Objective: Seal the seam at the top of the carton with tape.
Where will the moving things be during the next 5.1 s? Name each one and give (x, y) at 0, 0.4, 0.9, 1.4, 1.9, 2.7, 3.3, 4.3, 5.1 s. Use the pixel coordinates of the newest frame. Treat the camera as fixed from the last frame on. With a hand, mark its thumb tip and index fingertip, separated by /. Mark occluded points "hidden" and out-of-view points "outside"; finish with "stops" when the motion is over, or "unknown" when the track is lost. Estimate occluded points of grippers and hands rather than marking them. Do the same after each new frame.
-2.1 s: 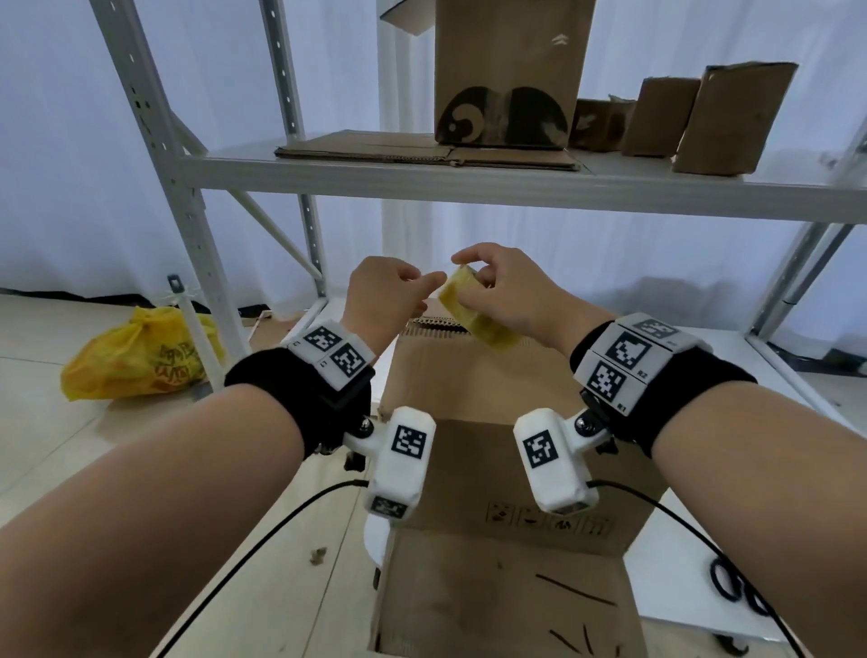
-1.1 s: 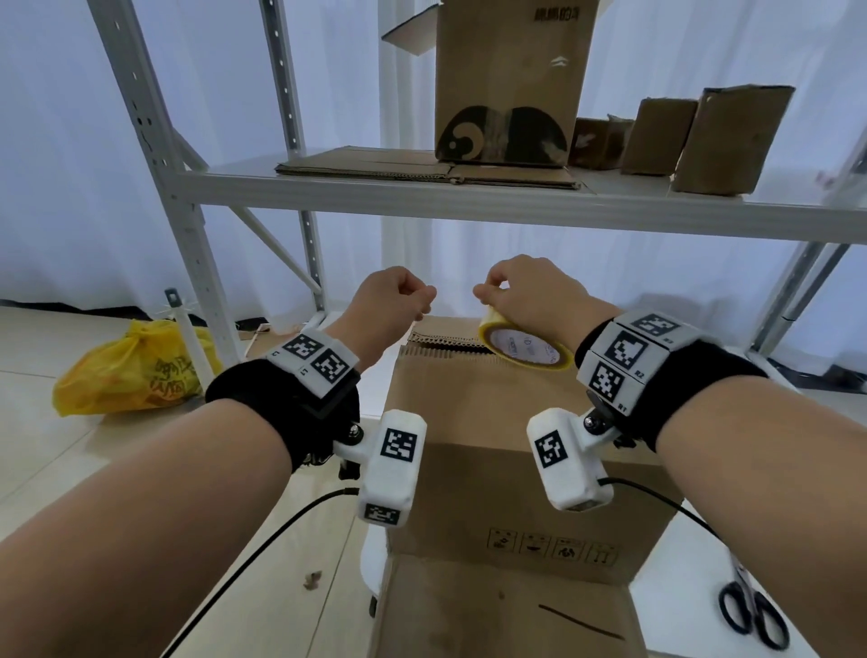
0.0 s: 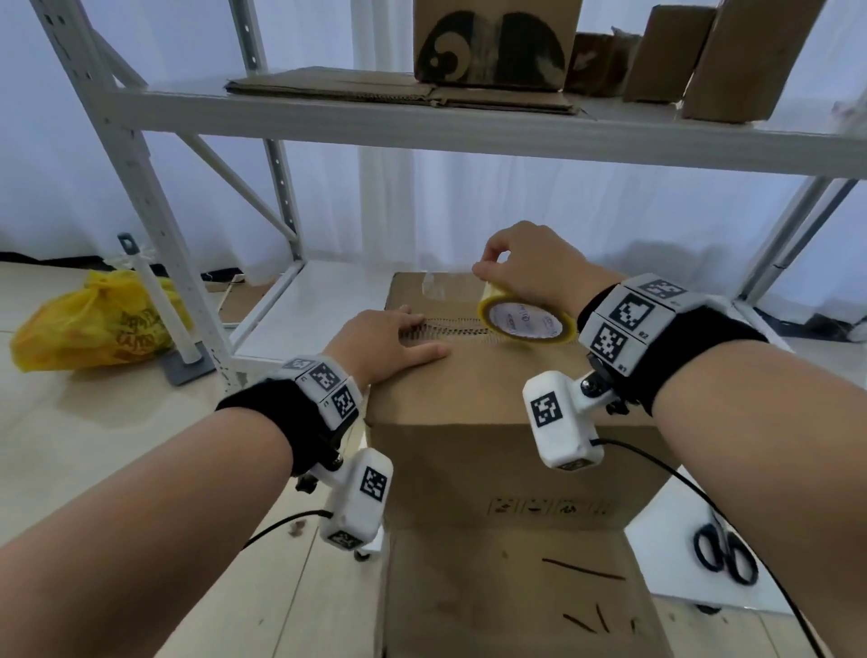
yellowish roll of clear packing tape: (524, 317) (528, 319) (465, 312) (446, 306) (462, 318) (435, 322) (433, 320) (438, 313) (499, 318)
left hand: (449, 348)/(426, 311) (441, 355)/(423, 316) (428, 330)/(411, 304) (370, 297)/(375, 318) (364, 304)/(364, 315) (354, 337)/(362, 344) (375, 326)/(363, 352) (400, 326)/(395, 356) (415, 340)/(404, 306)
right hand: (476, 263)/(481, 271) (477, 260)/(485, 270) (408, 267)/(418, 277) (395, 245)/(422, 241) (418, 279)/(441, 278) (399, 288)/(405, 290) (400, 289)/(405, 287) (403, 263)/(403, 264) (461, 290)/(486, 284)

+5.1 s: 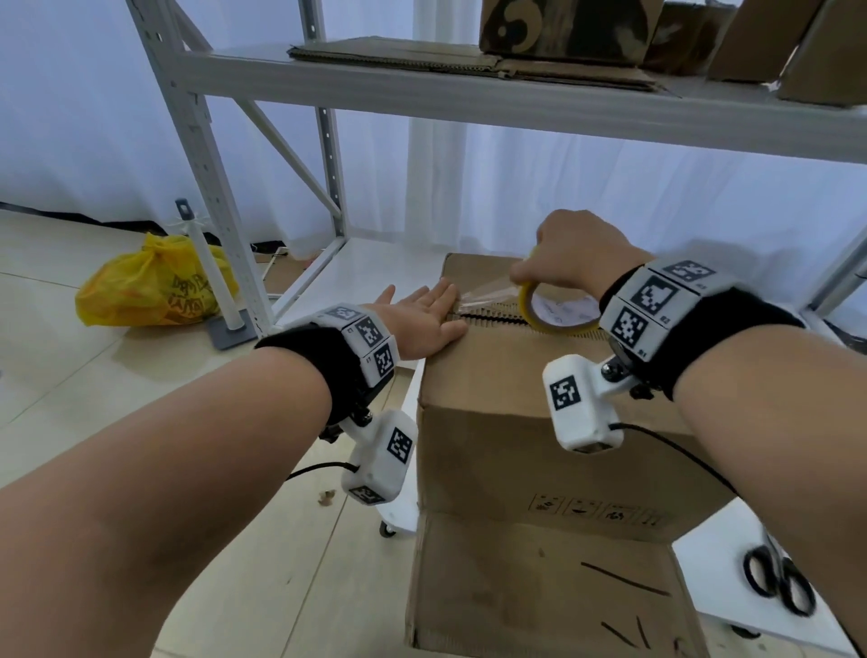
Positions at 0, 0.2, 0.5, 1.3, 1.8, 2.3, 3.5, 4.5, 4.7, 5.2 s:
yellowish roll of clear packing tape: (561, 307) (552, 312) (544, 313) (566, 288) (566, 288) (540, 304) (534, 301) (567, 314) (571, 314) (570, 307)
left hand: (465, 323)/(455, 288) (481, 332)/(467, 293) (495, 347)/(475, 305) (514, 330)/(470, 289) (484, 344)/(434, 298) (473, 348)/(446, 306) (454, 348)/(446, 318) (491, 360)/(476, 335) (460, 351)/(445, 336) (481, 354)/(472, 317)
right hand: (518, 275)/(547, 270) (510, 273)/(530, 258) (510, 253)/(527, 263) (595, 296)/(649, 291) (573, 313)/(647, 287) (517, 260)/(561, 240) (512, 252)/(568, 250) (544, 279)/(584, 245) (550, 279)/(591, 245) (557, 268)/(609, 270)

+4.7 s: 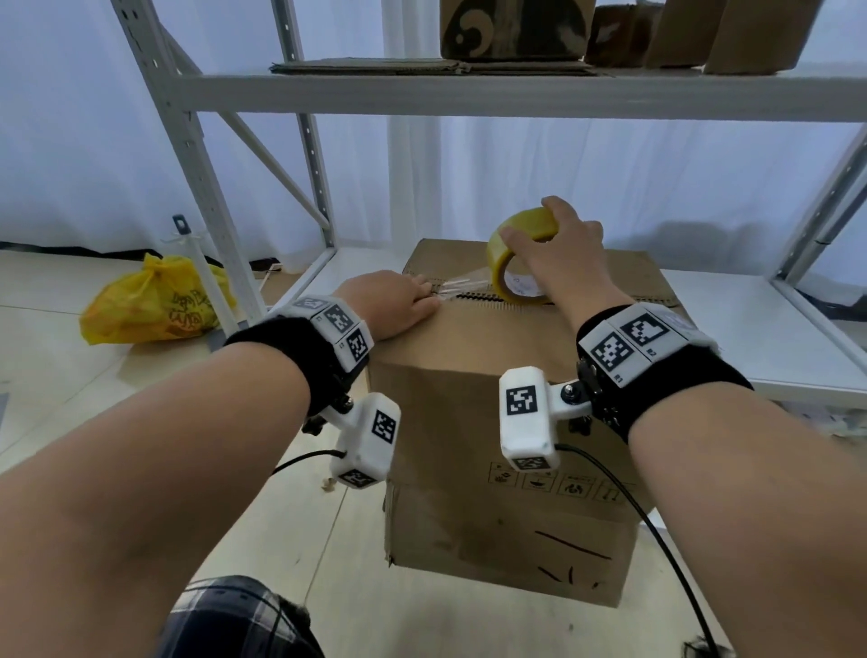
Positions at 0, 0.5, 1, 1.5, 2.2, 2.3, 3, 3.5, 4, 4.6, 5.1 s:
yellowish roll of clear packing tape: (528, 255) (527, 249) (566, 258) (556, 261) (556, 260) (556, 259) (556, 256) (555, 258) (570, 246) (563, 259) (561, 260)
left hand: (436, 299)/(425, 295) (455, 301)/(446, 275) (452, 303)/(438, 285) (474, 303)/(469, 289) (439, 294)/(432, 292) (433, 291)/(419, 298) (441, 276)/(425, 297) (465, 303)/(459, 275) (463, 303)/(460, 280) (481, 303)/(481, 286) (538, 321)/(504, 295)
right hand: (507, 225)/(543, 198) (511, 213)/(560, 219) (538, 225)/(596, 214) (523, 240)/(585, 217) (523, 240)/(584, 218) (522, 239)/(583, 218) (525, 227)/(586, 212) (531, 222)/(582, 211) (535, 229)/(595, 195) (552, 221)/(584, 211) (542, 224)/(582, 207)

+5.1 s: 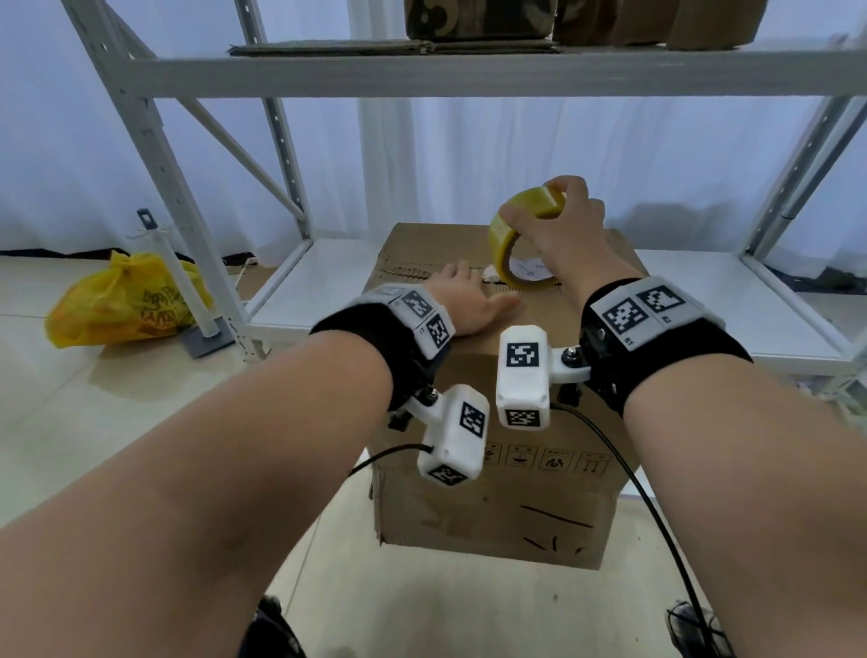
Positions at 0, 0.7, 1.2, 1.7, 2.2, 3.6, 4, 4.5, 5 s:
yellowish roll of clear packing tape: (528, 237) (542, 233) (528, 215) (571, 235) (560, 238) (566, 236) (562, 237) (575, 216) (576, 238)
left hand: (508, 299)/(476, 276) (440, 282)/(412, 266) (467, 291)/(447, 259) (469, 293)/(449, 264) (509, 300)/(492, 270) (433, 284)/(416, 274) (478, 294)/(452, 261) (479, 295)/(451, 259) (531, 305)/(507, 272)
right hand: (507, 202)/(548, 184) (523, 192)/(578, 201) (513, 177)/(565, 178) (541, 202)/(603, 190) (529, 216)/(598, 192) (539, 210)/(599, 193) (538, 200)/(607, 198) (544, 187)/(618, 177) (561, 194)/(612, 184)

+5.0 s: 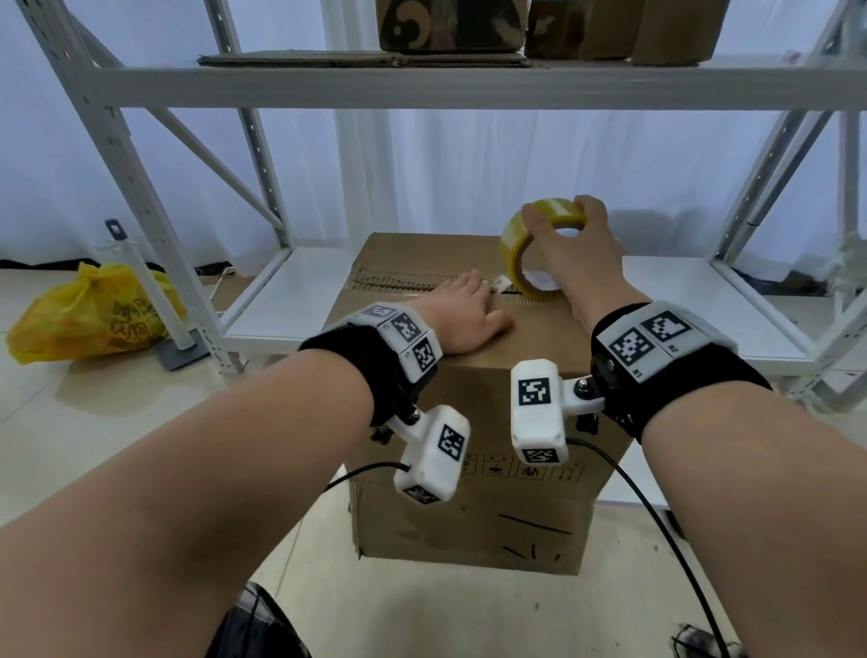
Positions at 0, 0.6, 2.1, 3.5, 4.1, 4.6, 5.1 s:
yellowish roll of clear packing tape: (545, 250) (528, 246) (536, 213) (563, 243) (543, 245) stops
left hand: (502, 316)/(480, 282) (384, 272)/(363, 307) (484, 307)/(468, 272) (442, 300)/(423, 274) (484, 302)/(479, 280) (413, 295)/(387, 270) (480, 304)/(471, 275)
right hand: (528, 207)/(579, 197) (520, 220)/(529, 195) (507, 189)/(569, 160) (528, 218)/(607, 211) (513, 227)/(582, 221) (503, 231)/(582, 217) (508, 216)/(574, 214)

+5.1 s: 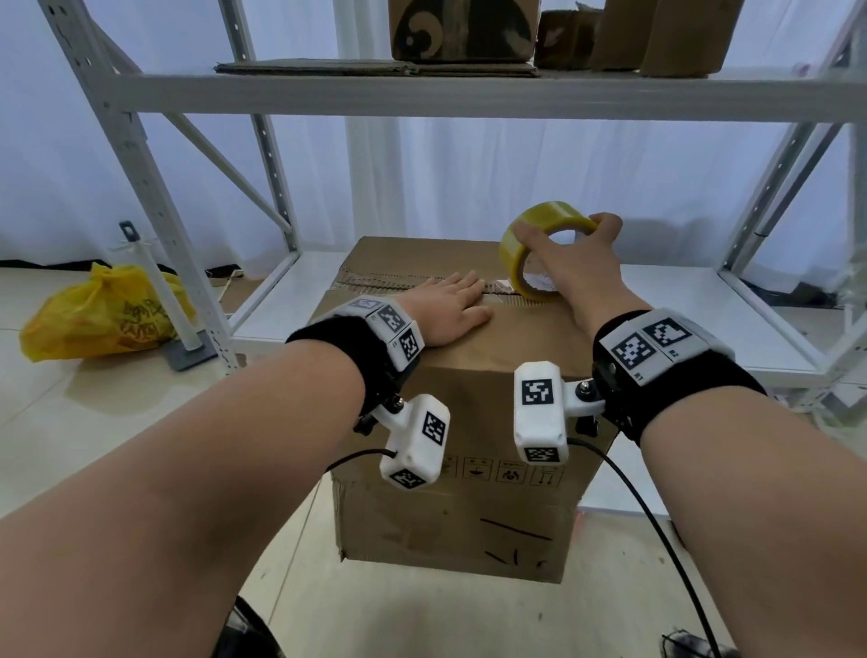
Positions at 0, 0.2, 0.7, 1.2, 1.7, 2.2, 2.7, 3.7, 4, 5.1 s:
yellowish roll of clear packing tape: (546, 250) (548, 249) (563, 219) (576, 252) (570, 253) (578, 251) (578, 250) (604, 250) (607, 251) (622, 199)
left hand: (488, 309)/(479, 281) (486, 310)/(478, 282) (487, 308)/(478, 276) (536, 318)/(516, 288) (451, 298)/(453, 286) (481, 304)/(469, 283) (517, 309)/(510, 285) (562, 315)/(552, 291) (494, 306)/(492, 288) (555, 312)/(541, 278)
right hand: (517, 223)/(582, 222) (516, 232)/(581, 215) (531, 214)/(604, 179) (546, 238)/(608, 209) (533, 253)/(602, 216) (566, 216)/(617, 224) (563, 219)/(617, 235) (558, 254)/(638, 203) (563, 254)/(641, 207) (583, 206)/(664, 169)

